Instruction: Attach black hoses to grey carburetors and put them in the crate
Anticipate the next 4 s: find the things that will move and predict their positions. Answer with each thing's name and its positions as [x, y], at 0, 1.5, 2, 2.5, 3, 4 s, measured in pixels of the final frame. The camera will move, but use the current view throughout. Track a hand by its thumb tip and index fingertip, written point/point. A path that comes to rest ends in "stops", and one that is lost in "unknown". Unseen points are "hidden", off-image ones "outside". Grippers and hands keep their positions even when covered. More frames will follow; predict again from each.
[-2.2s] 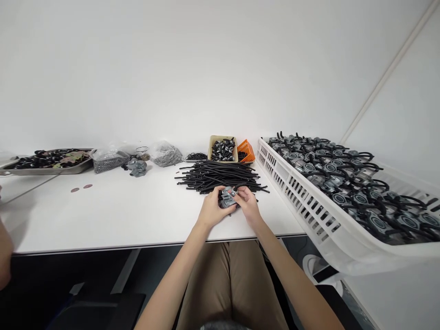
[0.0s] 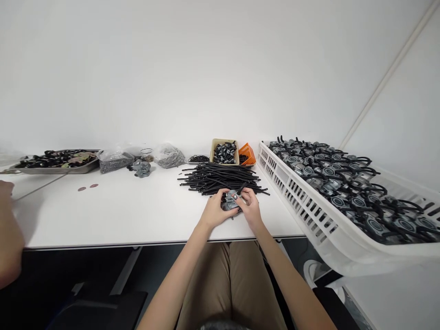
left hand: [236, 209]/[231, 192] [235, 208]/[231, 192] [236, 208]/[232, 192] [237, 210]/[230, 190] [237, 213]/[234, 190] [225, 193]/[222, 197]
right hand: [236, 196]/[238, 190] [240, 193]/[236, 191] [242, 195]/[238, 188] [252, 184]/[246, 179] [244, 181]/[240, 181] [260, 160]/[258, 156]

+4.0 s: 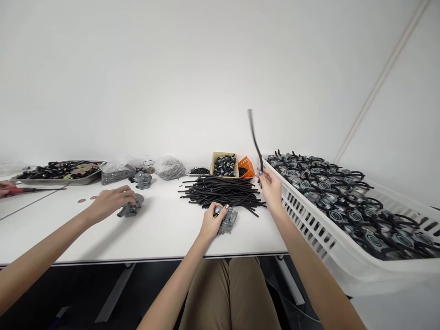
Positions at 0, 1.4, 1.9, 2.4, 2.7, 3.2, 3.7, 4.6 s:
grey carburetor: [226, 219] hidden hidden [236, 220] [237, 221] [230, 217] [226, 215] [217, 209]
long black hose: [255, 142] [261, 213] [257, 212] [272, 211] [273, 210] [272, 209] [273, 212] [257, 212]
right hand: [260, 174]/[257, 170] [235, 217]/[235, 219] [234, 219]/[234, 219] [236, 222]/[236, 220] [237, 224]/[238, 225] [236, 225]/[235, 224] [233, 222]/[235, 222] [232, 215]/[234, 220]

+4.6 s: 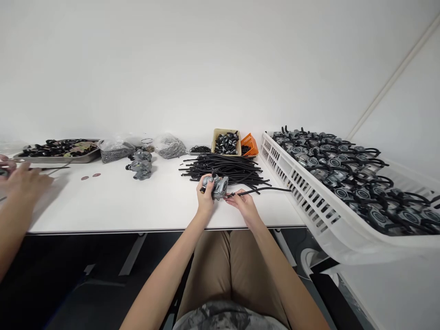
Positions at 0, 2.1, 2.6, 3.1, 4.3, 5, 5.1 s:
grey carburetor: [217, 186] [215, 186] hidden hidden [226, 199] [230, 198] [231, 195]
long black hose: [258, 189] [261, 197] [265, 201] [257, 178] [220, 178] [220, 198] [225, 199]
right hand: [232, 192]/[235, 196] [228, 196]/[229, 198] [227, 195]/[229, 198] [233, 195]/[243, 188] [236, 197]/[237, 180] [239, 193]/[242, 180] [241, 191]/[244, 181]

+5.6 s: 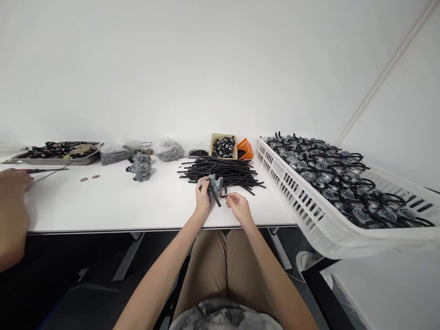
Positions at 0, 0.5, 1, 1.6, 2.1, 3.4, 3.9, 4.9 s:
grey carburetor: [215, 187] [218, 188] [215, 186] [217, 189] [217, 189] [219, 190] [220, 189] [221, 194]
left hand: [209, 180]/[210, 179] [213, 182]/[214, 181] [216, 183]/[211, 181] [214, 181]/[213, 183] [213, 182]/[213, 182] [217, 185]/[212, 180] [215, 183]/[211, 179] [212, 177]/[225, 181]
right hand: [227, 197]/[227, 197] [227, 198]/[227, 198] [224, 198]/[223, 199] [222, 202]/[224, 204] [227, 199]/[226, 200] [231, 198]/[229, 200] [230, 196]/[232, 190] [242, 187]/[236, 183]

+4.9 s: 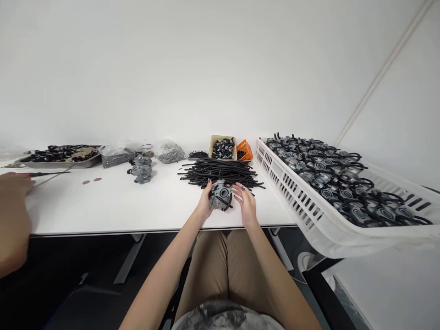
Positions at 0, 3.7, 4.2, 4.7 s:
right hand: [242, 188]/[236, 184] [388, 158]/[395, 158] unknown

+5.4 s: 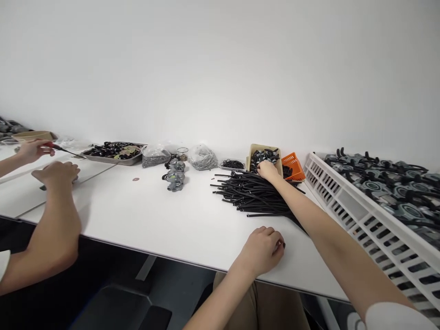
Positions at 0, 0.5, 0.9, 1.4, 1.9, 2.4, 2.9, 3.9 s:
grey carburetor: [175, 181] [175, 181] [175, 181] [175, 180] [204, 194] [284, 226] [271, 215] [269, 214]
short black elbow fitting: hidden [285, 171] [296, 184] [292, 186] [292, 186] [293, 186] [289, 195] [282, 196]
left hand: [280, 246]/[284, 244] [281, 245]/[283, 244] [216, 192]/[211, 190] [178, 184]/[166, 182] [207, 194]/[200, 197] [293, 231]/[285, 214] [277, 222]/[275, 204] [274, 216]/[273, 204]
right hand: [258, 168]/[256, 169] [281, 174]/[283, 172] [293, 187]/[295, 181] [290, 189]/[290, 183] [290, 189]/[289, 183] [290, 187]/[292, 183] [287, 198]/[286, 194] [279, 202]/[275, 197]

